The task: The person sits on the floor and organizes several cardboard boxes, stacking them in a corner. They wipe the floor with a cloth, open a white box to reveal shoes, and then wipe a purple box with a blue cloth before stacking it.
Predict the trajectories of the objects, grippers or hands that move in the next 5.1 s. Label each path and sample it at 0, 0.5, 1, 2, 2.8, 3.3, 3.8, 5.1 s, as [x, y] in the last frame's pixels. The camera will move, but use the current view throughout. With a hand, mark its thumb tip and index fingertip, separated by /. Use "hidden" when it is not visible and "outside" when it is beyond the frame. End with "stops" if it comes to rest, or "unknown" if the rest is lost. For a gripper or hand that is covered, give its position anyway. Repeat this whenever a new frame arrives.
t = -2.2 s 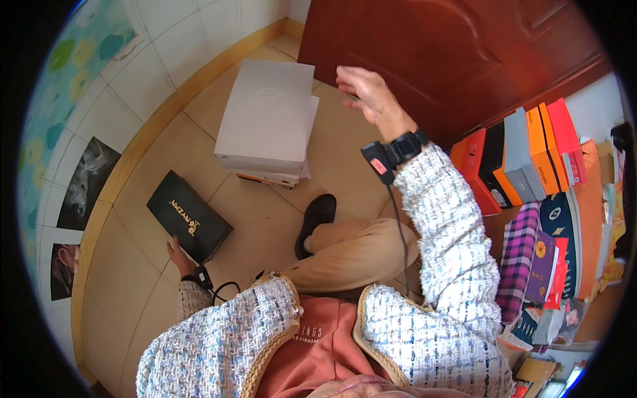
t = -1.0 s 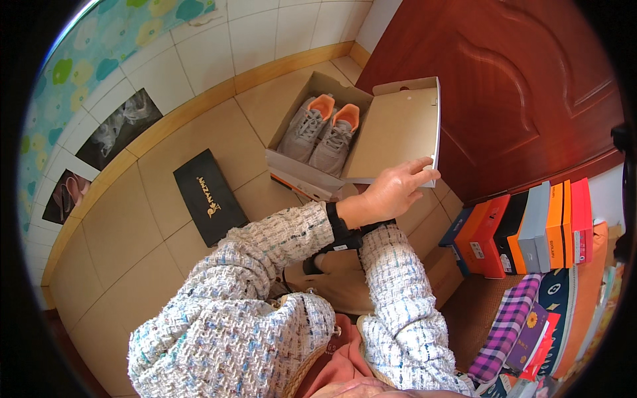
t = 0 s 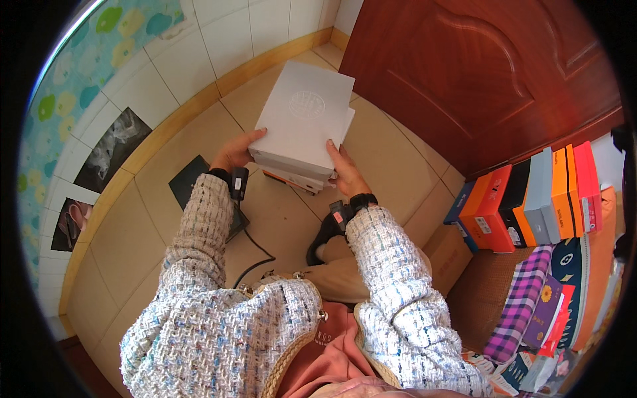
pale grey shoebox with embossed logo: [303, 114] [280, 121] [227, 154] [193, 186] [200, 173] stops
white QBL shoebox: [340, 131] [340, 131] [340, 131] [300, 134] [309, 129] [319, 135] [320, 137] [360, 112]
orange shoebox: [289, 182] [289, 182] [289, 182] [289, 182] hidden hidden hidden [300, 145]
left hand: [263, 127]/[269, 133] [232, 160]/[244, 154] [196, 203]/[205, 193] [177, 230]/[181, 224] [222, 157]/[213, 138] [271, 139]/[266, 130] [275, 143]/[273, 152] [270, 153]/[273, 158]
right hand: [332, 140]/[335, 145] [311, 157]/[322, 144] [283, 168]/[299, 154] [318, 164]/[330, 169] [304, 151]/[316, 151] [322, 167]/[325, 170] [324, 164]/[331, 164] [383, 147]/[373, 146]

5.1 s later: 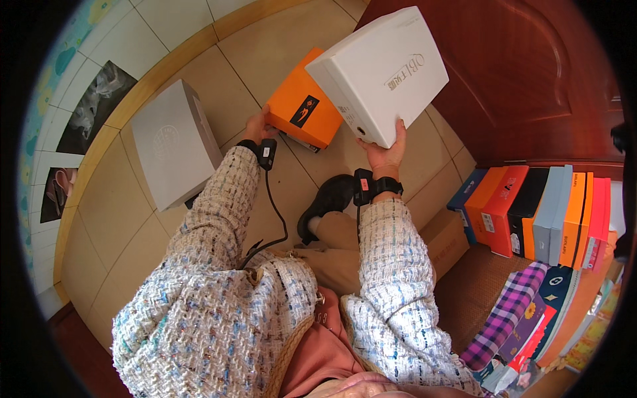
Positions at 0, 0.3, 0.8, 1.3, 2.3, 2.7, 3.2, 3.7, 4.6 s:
pale grey shoebox with embossed logo: [172, 144] [172, 144] [172, 144] [172, 144] [174, 147] [172, 151] [129, 74] [550, 271] [466, 269]
white QBL shoebox: [383, 76] [404, 68] [404, 65] [332, 92] [325, 94] stops
orange shoebox: [304, 101] [307, 97] [306, 101] [290, 149] stops
left hand: [267, 106]/[271, 111] [265, 107]/[274, 112] [260, 114]/[268, 119] [257, 99]/[260, 99] [149, 175]/[166, 169] [148, 181]/[165, 183] [130, 130]/[95, 106] [537, 194]/[512, 163] [444, 254]/[445, 242]
right hand: [403, 120]/[390, 115] [419, 118]/[404, 108] [421, 116]/[406, 104] [358, 127]/[354, 123] [214, 163]/[232, 154] [203, 172]/[219, 158] [219, 66]/[253, 18] [551, 336]/[557, 310] [467, 388]/[472, 370]

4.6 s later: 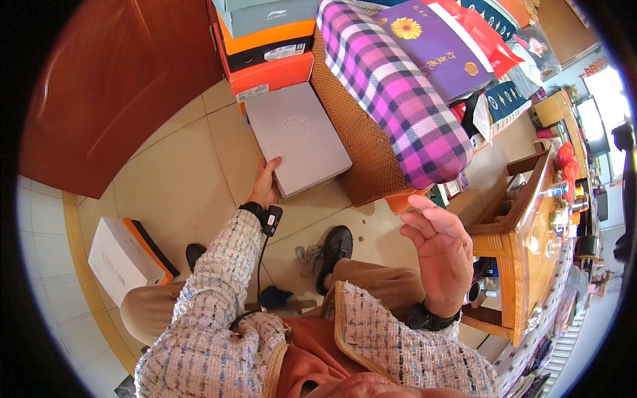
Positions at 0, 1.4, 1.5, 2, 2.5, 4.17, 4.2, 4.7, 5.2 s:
white QBL shoebox: [119, 261] [119, 261] [119, 261] [119, 261] [119, 261] [99, 151] [101, 148] [275, 111] [300, 106]
orange shoebox: [145, 249] [145, 249] [145, 249] [145, 249] [145, 249] hidden hidden [287, 213] [308, 184]
black shoebox: [159, 251] [159, 251] [159, 251] hidden hidden hidden hidden [294, 210] [293, 190]
left hand: [280, 161]/[274, 151] [109, 316]/[111, 308] [124, 310]/[130, 306] [151, 335]/[151, 341] [134, 315]/[136, 313] [84, 214]/[102, 201] [82, 205]/[104, 191] [192, 151]/[228, 143] [240, 148]/[255, 146]
right hand: [458, 244]/[428, 209] [323, 174]/[298, 160] [294, 174]/[280, 165] [188, 189]/[195, 184] [174, 213]/[182, 212] [151, 176]/[149, 144] [159, 180]/[155, 136] [344, 132]/[323, 138] [362, 139]/[355, 142]

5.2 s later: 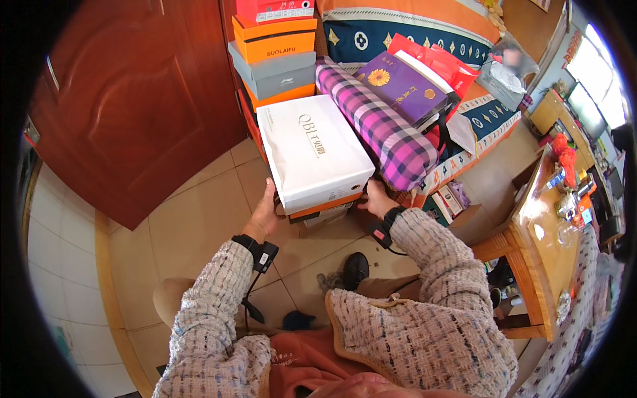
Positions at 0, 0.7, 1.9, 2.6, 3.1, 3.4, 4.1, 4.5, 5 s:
white QBL shoebox: [314, 149] [316, 137] [325, 182] stops
orange shoebox: [324, 207] [330, 194] [339, 194] stops
dark green shoebox with gold logo: [179, 371] [179, 371] [179, 371] [179, 355] [184, 299] [187, 286] [146, 216] [212, 134] [319, 118]
left hand: [271, 179]/[282, 182] [289, 172]/[291, 174] outside [206, 359]/[208, 358] [201, 319]/[209, 315] [202, 321]/[205, 317] [155, 261]/[157, 252] [184, 178]/[193, 167] [300, 138]/[286, 143]
right hand: [364, 172]/[361, 177] [358, 166]/[352, 173] [293, 183]/[296, 182] [206, 215]/[215, 214] [221, 275]/[227, 277] [216, 289]/[221, 289] [174, 226]/[174, 194] [257, 130]/[255, 111] [372, 103]/[355, 110]

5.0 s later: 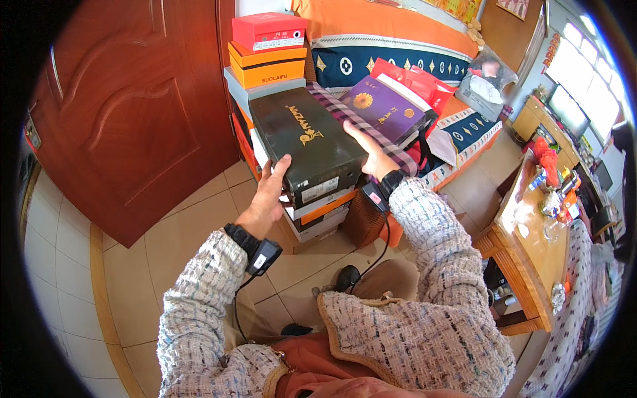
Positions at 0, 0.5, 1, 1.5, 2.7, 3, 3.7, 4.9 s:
left hand: [289, 156]/[276, 162] [308, 184]/[275, 165] [294, 178]/[278, 164] [185, 182]/[195, 169] [287, 260]/[288, 247] [378, 245]/[393, 226] [373, 250]/[381, 242] [365, 234]/[378, 219]
right hand: [351, 123]/[337, 130] [340, 166]/[352, 138] [347, 157]/[364, 125] [518, 146]/[508, 136] [425, 141]/[420, 143] [397, 126]/[395, 134] [432, 112]/[426, 115] [437, 111]/[434, 114]

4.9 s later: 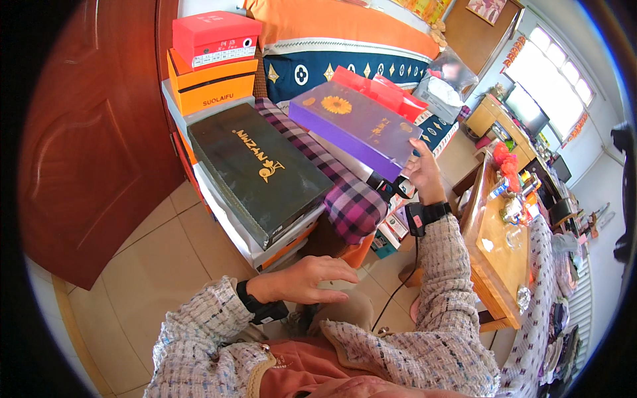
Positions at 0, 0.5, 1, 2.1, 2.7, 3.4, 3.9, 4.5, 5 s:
flat purple box with yellow flower: [355, 124] [390, 118] [284, 26] [220, 13] [220, 15] [220, 15] [219, 14] [262, 17] [370, 125]
left hand: [343, 297]/[356, 281] [310, 244]/[309, 216] [227, 155]/[205, 147] [200, 153]/[193, 148] [203, 151]/[201, 144] [214, 155]/[207, 147] [216, 154]/[208, 146] [205, 156]/[199, 146] [314, 213]/[293, 169]
right hand: [412, 140]/[406, 140] [457, 134]/[450, 134] [360, 39]/[354, 44] [229, 25]/[263, 23] [401, 131]/[406, 132] [377, 111]/[386, 100] outside/[262, 16] [328, 13]/[327, 16] [457, 157]/[452, 141]

